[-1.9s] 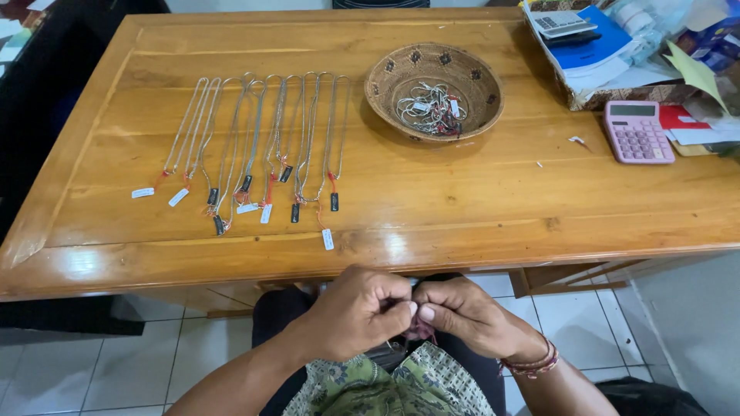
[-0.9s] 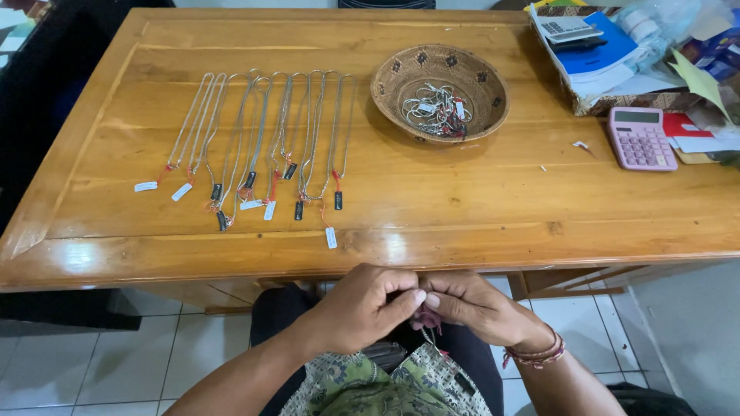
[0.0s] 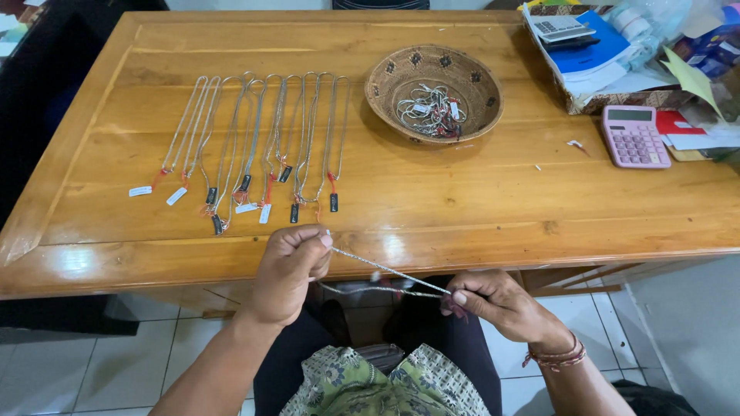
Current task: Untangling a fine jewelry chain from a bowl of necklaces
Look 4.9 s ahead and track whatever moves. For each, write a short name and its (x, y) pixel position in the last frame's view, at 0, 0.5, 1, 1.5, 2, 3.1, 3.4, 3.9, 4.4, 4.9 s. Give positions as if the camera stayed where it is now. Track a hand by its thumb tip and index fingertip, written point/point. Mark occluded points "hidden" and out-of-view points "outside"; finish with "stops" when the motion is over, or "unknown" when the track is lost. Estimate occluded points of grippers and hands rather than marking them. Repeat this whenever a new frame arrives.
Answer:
silver chain necklace with tags: (384, 278) (389, 311) (408, 299) (398, 296) (386, 282) (382, 278) (376, 269) (366, 268) (367, 273) (372, 263)
small maroon polishing cloth: (453, 306) (429, 315) (438, 323) (401, 294) (394, 310) (392, 301) (383, 298) (389, 273) (386, 287) (387, 286)
left hand: (327, 240)/(303, 264) (355, 289)/(361, 306) (395, 263)/(384, 292) (387, 284)/(396, 314) (386, 268)/(403, 263) (375, 262)/(393, 267) (371, 259)/(383, 271) (372, 266)/(382, 277) (375, 274)/(385, 265) (382, 269)/(390, 257)
right hand: (456, 294)/(449, 313) (429, 295)/(431, 323) (436, 303)/(447, 331) (408, 281)/(408, 302) (398, 305)/(395, 322) (397, 297)/(391, 315) (393, 297)/(377, 283) (382, 285)/(386, 261) (389, 286)/(385, 279) (391, 286)/(383, 255)

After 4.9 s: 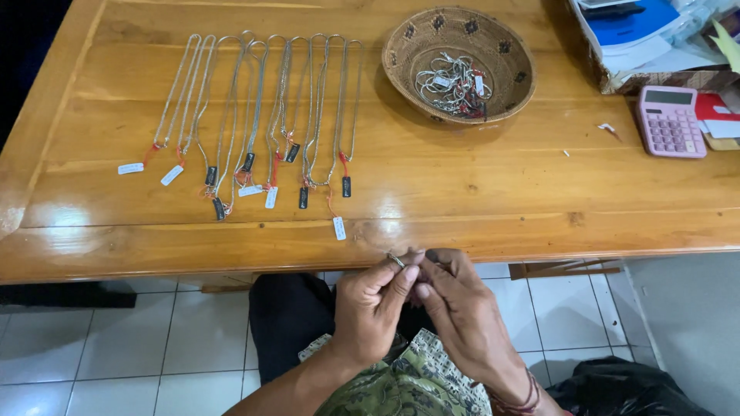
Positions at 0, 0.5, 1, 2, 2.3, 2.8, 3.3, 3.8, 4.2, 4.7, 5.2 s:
silver chain necklace with tags: (400, 263) (408, 259) (425, 260) (411, 317) (414, 310) (413, 310) (416, 311) (419, 317) (415, 305) (410, 289) (412, 301)
small maroon polishing cloth: (416, 289) (421, 294) hidden hidden hidden hidden hidden hidden hidden hidden (452, 306)
left hand: (412, 271)/(420, 256) (415, 270)/(428, 255) (427, 272)/(439, 253) (423, 300)/(407, 321) (412, 312)/(401, 324) (410, 302)/(401, 316) (413, 307)/(405, 321) (417, 310)/(403, 331) (404, 298)/(408, 315) (406, 302)/(413, 291) (412, 307)/(426, 292)
right hand: (422, 289)/(411, 254) (429, 286)/(417, 263) (425, 310)/(418, 281) (426, 302)/(430, 298) (421, 310)/(422, 306) (419, 313)/(414, 300) (419, 313)/(419, 315) (424, 318)/(423, 320) (422, 304)/(413, 276) (437, 310)/(436, 290) (417, 290)/(420, 276)

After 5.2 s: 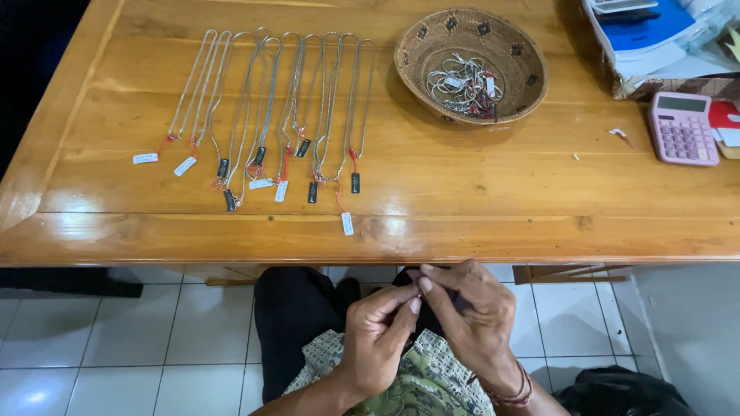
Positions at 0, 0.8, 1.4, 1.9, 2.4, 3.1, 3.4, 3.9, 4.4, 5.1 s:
silver chain necklace with tags: (419, 296) (422, 274) (421, 275) (419, 289) (421, 276) (417, 288) (418, 290) (425, 294) (424, 290) (420, 297)
left hand: (419, 302)/(433, 287) (408, 295)/(426, 295) (410, 300)/(425, 277) (412, 299)/(425, 273) (417, 303)/(428, 279) (415, 301)/(430, 275) (418, 299)/(437, 270) (422, 305)/(441, 270) (429, 313)/(443, 278) (420, 315)/(443, 270)
right hand: (424, 286)/(428, 272) (418, 297)/(419, 284) (419, 302)/(421, 291) (425, 284)/(427, 272) (424, 295)/(425, 284) (428, 285)/(430, 276) (430, 289)/(426, 280) (431, 275)/(432, 265) (428, 301)/(424, 290) (431, 284)/(435, 275)

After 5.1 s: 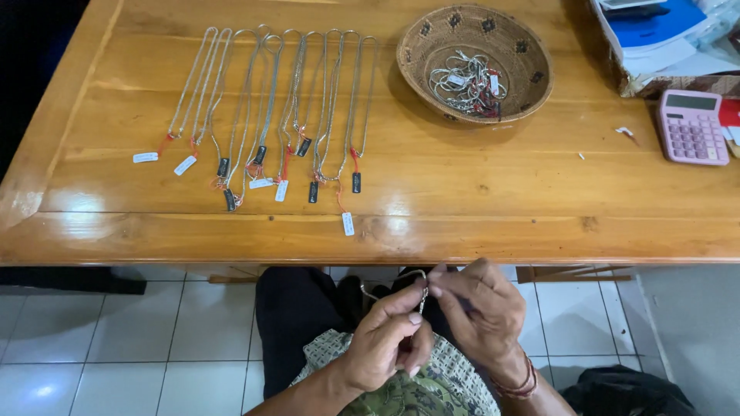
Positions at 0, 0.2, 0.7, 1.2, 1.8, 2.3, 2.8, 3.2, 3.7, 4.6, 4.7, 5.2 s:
silver chain necklace with tags: (421, 299) (416, 303) (421, 308) (421, 307) (406, 290) (402, 291) (396, 287) (399, 267) (398, 242) (400, 190) (413, 169) (421, 133)
left hand: (420, 317)/(444, 272) (416, 322)/(442, 270) (422, 328)/(443, 268) (421, 330)/(445, 265) (401, 275)/(425, 258) (395, 272)/(425, 258) (389, 268)/(417, 250) (396, 248)/(421, 228) (396, 236)/(420, 210) (402, 183)/(424, 160) (412, 162)/(440, 136) (419, 88)/(445, 76)
right hand: (432, 286)/(436, 277) (425, 303)/(429, 293) (431, 298)/(431, 289) (430, 304)/(426, 297) (441, 290)/(446, 280) (412, 299)/(410, 292) (406, 300)/(398, 292) (412, 275)/(412, 268) (405, 258)/(404, 247) (420, 213)/(412, 208) (436, 182)/(432, 177) (430, 135)/(421, 131)

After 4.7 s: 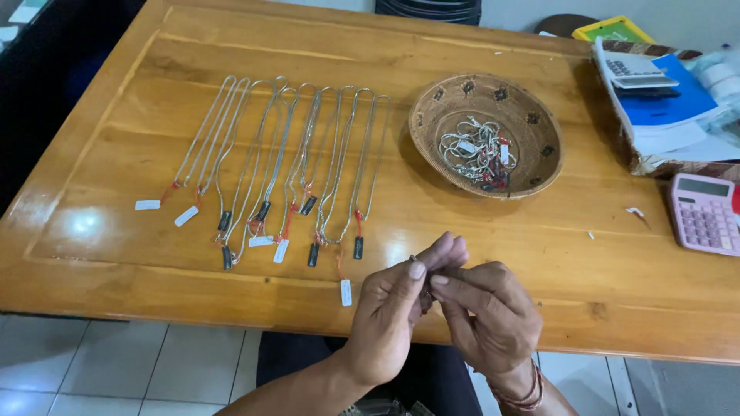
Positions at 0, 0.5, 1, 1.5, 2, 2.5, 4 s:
silver chain necklace with tags: (417, 272) (429, 228) (410, 216) (407, 232) (406, 242) (408, 247) (439, 248)
left hand: (417, 269)/(449, 239) (429, 185)/(457, 169) (407, 180)/(433, 161) (399, 181)/(423, 165) (402, 183)/(424, 167) (403, 191)/(425, 175) (449, 219)/(469, 198)
right hand: (441, 286)/(437, 283) (437, 230)/(429, 224) (429, 200)/(425, 190) (404, 205)/(397, 204) (416, 209)/(412, 199) (411, 210)/(407, 206) (440, 244)/(438, 238)

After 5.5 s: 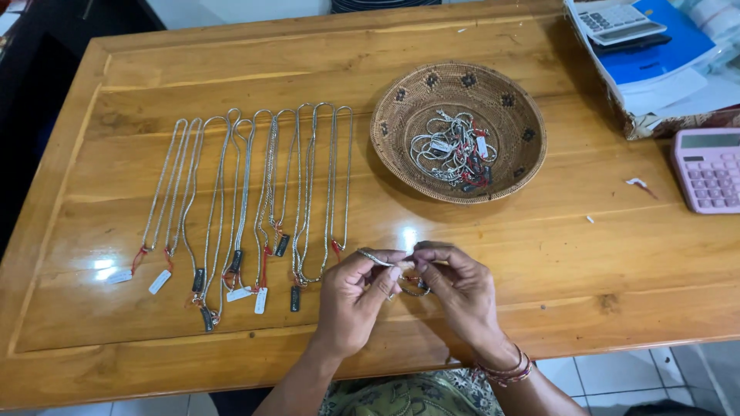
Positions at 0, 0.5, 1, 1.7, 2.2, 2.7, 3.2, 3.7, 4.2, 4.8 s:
silver chain necklace with tags: (399, 273) (387, 269) (385, 272) (381, 269) (382, 275) (385, 274) (386, 269) (389, 270) (395, 263) (387, 263)
small maroon polishing cloth: (414, 260) (412, 270) (409, 272) (411, 262) (405, 287) (397, 298) (404, 297) (414, 308) (413, 296) (439, 273)
left hand: (399, 271)/(404, 257) (405, 268)/(405, 260) (393, 265)/(397, 261) (403, 268)/(398, 260) (399, 271)/(395, 265) (385, 258)/(383, 254) (407, 277)/(402, 265) (391, 268)/(379, 217) (404, 273)/(405, 228) (353, 247)/(353, 218)
right hand: (421, 268)/(418, 256) (411, 282)/(413, 271) (417, 274)/(405, 268) (412, 280)/(401, 293) (402, 300)/(397, 301) (398, 307)/(388, 306) (399, 299)/(389, 302) (414, 329)/(414, 327) (422, 301)/(397, 294) (437, 274)/(436, 294)

